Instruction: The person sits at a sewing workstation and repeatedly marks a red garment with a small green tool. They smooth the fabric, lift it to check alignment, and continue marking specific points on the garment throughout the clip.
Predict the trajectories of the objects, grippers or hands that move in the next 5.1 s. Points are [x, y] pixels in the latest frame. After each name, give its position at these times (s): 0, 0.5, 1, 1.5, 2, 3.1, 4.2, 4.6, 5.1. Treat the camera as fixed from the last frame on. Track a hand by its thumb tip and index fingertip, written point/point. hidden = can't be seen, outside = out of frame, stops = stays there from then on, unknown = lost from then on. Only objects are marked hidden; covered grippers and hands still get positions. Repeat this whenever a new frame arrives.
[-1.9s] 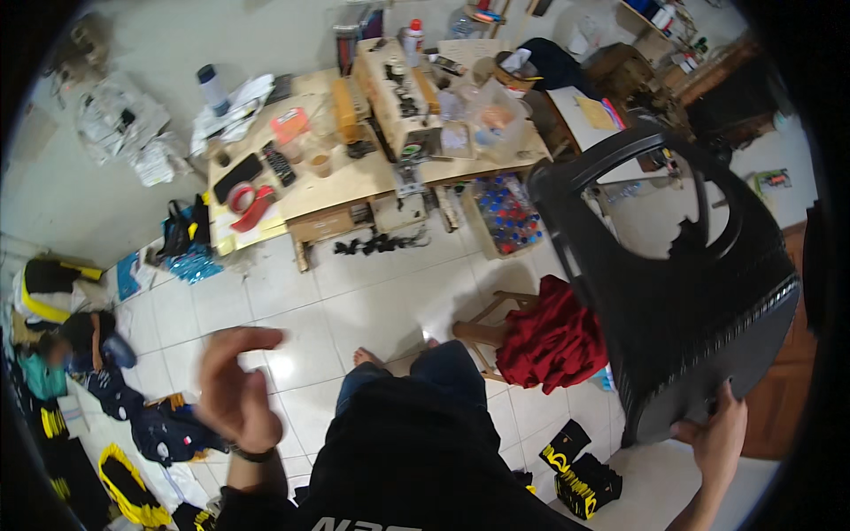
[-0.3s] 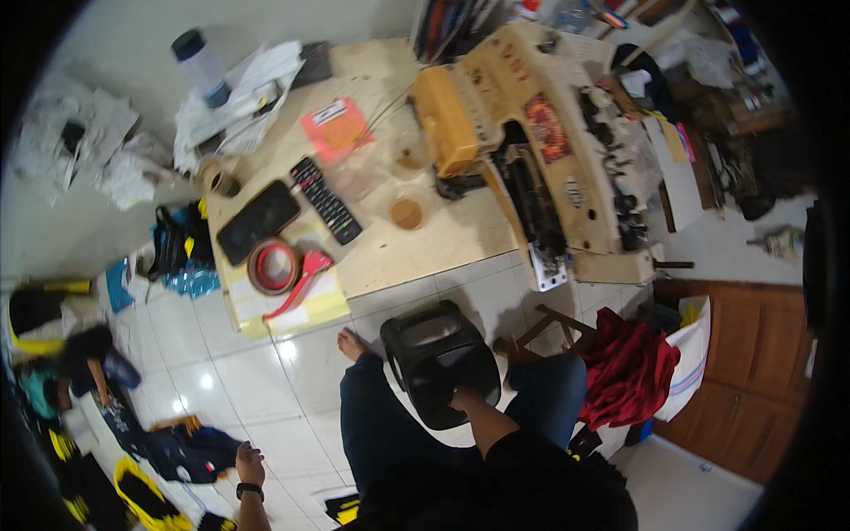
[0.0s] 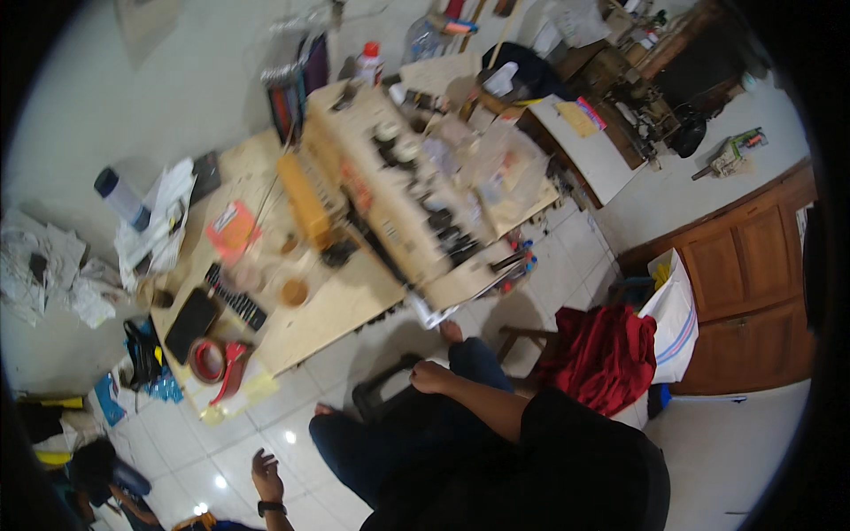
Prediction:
red polo shirt: hidden hidden [631, 358] [658, 381] [542, 421] [522, 406] [477, 387] [478, 397] [450, 391]
red thread snips: hidden [487, 320] [599, 357] [699, 386] [568, 388] [653, 338] [601, 299] hidden hidden
left hand: [271, 463]/[262, 448] [357, 386]/[355, 366] [374, 388]/[372, 369] [477, 409]/[480, 388] [504, 389]/[503, 370] [404, 437]/[386, 419] [347, 402]/[349, 378] [376, 445]/[364, 425] [430, 398]/[415, 379]
right hand: [410, 376]/[416, 380] [477, 317]/[472, 322] [645, 378]/[653, 384] [695, 366]/[691, 369] [527, 384]/[513, 381] [624, 311]/[619, 309] [584, 286]/[580, 293] [576, 368]/[578, 372] [498, 354]/[495, 344]

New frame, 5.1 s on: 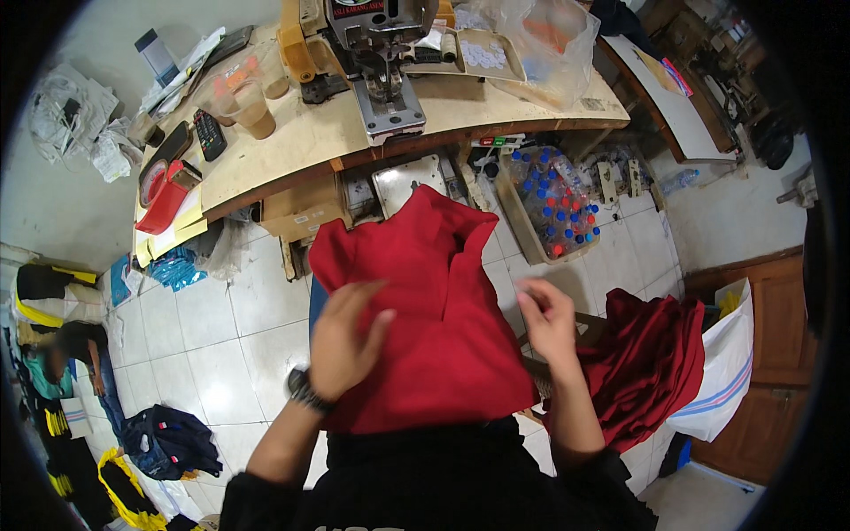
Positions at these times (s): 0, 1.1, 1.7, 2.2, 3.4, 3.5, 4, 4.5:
red polo shirt: [422, 319] [415, 302] [409, 302] [405, 300] [408, 308] [408, 308] [408, 312] [413, 306]
small green marking pencil: hidden hidden hidden [531, 32] [464, 294] [461, 295] [457, 275] [453, 255]
red thread snips: hidden [515, 141] [497, 90] [481, 51] stops
left hand: [388, 319]/[376, 283] [441, 319]/[443, 282] [441, 317]/[443, 280] [438, 315]/[437, 277] [447, 315]/[447, 265] stops
right hand: [514, 298]/[512, 284] [492, 136]/[499, 136] [460, 42]/[466, 45] [513, 35]/[513, 12] [465, 298]/[462, 288] [464, 300]/[461, 290] [454, 302]/[456, 293] [460, 261]/[456, 253]

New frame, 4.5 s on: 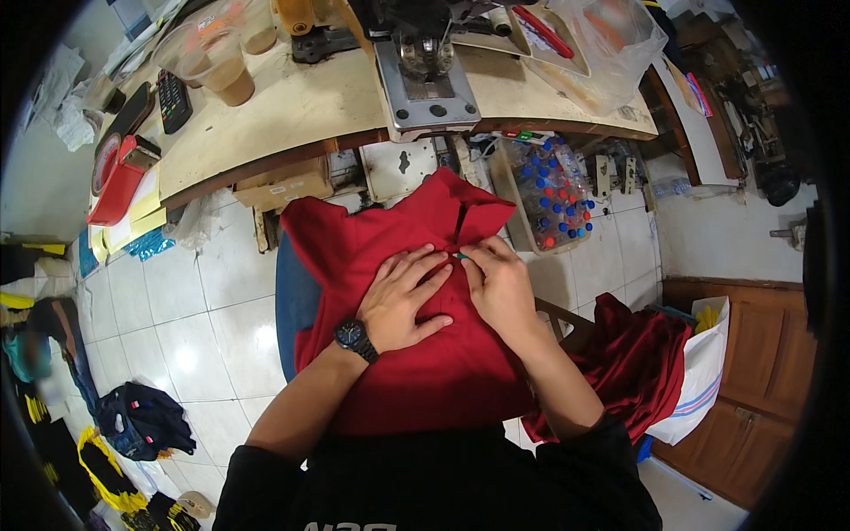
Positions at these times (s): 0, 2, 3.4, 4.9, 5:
red polo shirt: [409, 308] [415, 300] [416, 309] [463, 331] [463, 331]
small green marking pencil: [460, 256] [474, 266] [479, 291] hidden hidden
left hand: [445, 320]/[449, 267] [464, 355]/[473, 334] [440, 317]/[451, 246] [427, 328]/[425, 265] [429, 329]/[428, 266]
right hand: [466, 263]/[462, 253] [477, 272]/[475, 260] [474, 292]/[471, 283] [651, 399]/[656, 403] [654, 403]/[657, 405]

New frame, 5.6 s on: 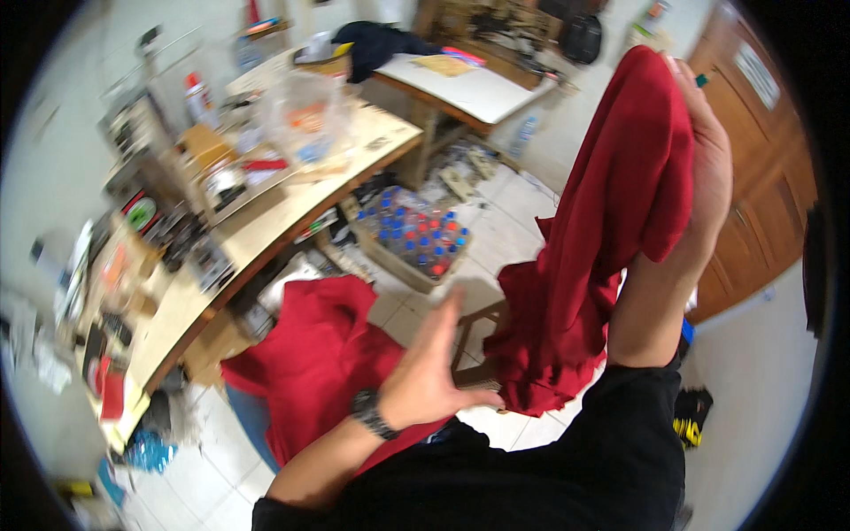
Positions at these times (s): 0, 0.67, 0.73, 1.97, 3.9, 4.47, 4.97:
red polo shirt: [611, 206] [323, 423] [324, 424] [214, 371] [329, 389] stops
small green marking pencil: [700, 80] [463, 376] [457, 368] [406, 204] [355, 343] [377, 351] [358, 340]
left hand: [499, 379]/[462, 289] [286, 508]/[287, 506] [283, 505]/[286, 507] [129, 429]/[108, 393] [390, 395]/[371, 363] [379, 385]/[354, 344] [377, 386]/[354, 348]
right hand: [682, 81]/[668, 56] [456, 399]/[474, 384] [441, 388]/[459, 379] [372, 242]/[399, 226] [352, 340]/[350, 329] [378, 347]/[357, 332] [370, 348]/[363, 338]

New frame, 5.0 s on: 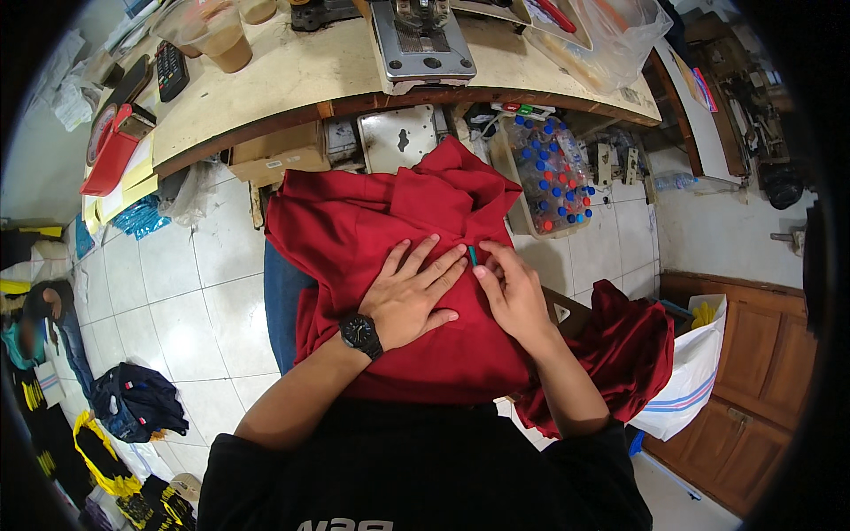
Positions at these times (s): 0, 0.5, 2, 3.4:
small green marking pencil: [473, 256] [490, 275] hidden hidden
right hand: [479, 275]/[480, 258] [488, 279]/[488, 261] [461, 306]/[468, 299] [464, 249]/[478, 252]

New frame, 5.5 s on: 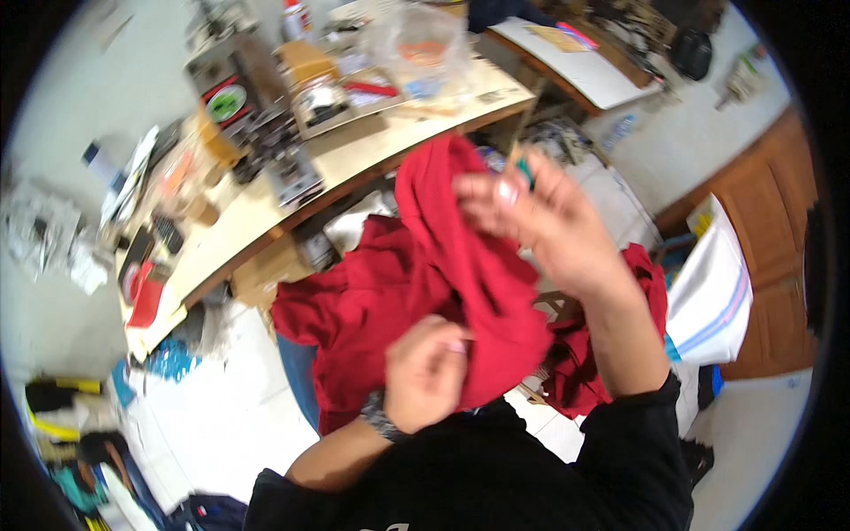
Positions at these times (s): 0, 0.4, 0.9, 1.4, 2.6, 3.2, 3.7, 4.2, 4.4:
red polo shirt: [478, 272] [400, 319] [402, 304] [341, 175] [403, 336] [407, 332] [406, 329] [400, 330] [393, 331]
small green marking pencil: [525, 170] [501, 295] [575, 179] [646, 5] [447, 259] [448, 265] [453, 255] [402, 250] [397, 243]
left hand: [460, 350]/[461, 329] [331, 356]/[309, 338] [343, 302]/[335, 280] [86, 212]/[91, 171] [377, 232]/[367, 231] [390, 241]/[371, 236] [381, 214]/[377, 208] [401, 298]/[389, 258] [433, 353]/[424, 308]
right hand: [502, 188]/[497, 179] [461, 307]/[486, 295] [504, 280]/[549, 281] outside [445, 260]/[447, 256] [448, 268]/[441, 257] [449, 258]/[446, 250] [413, 256]/[412, 244] [409, 259]/[406, 244]

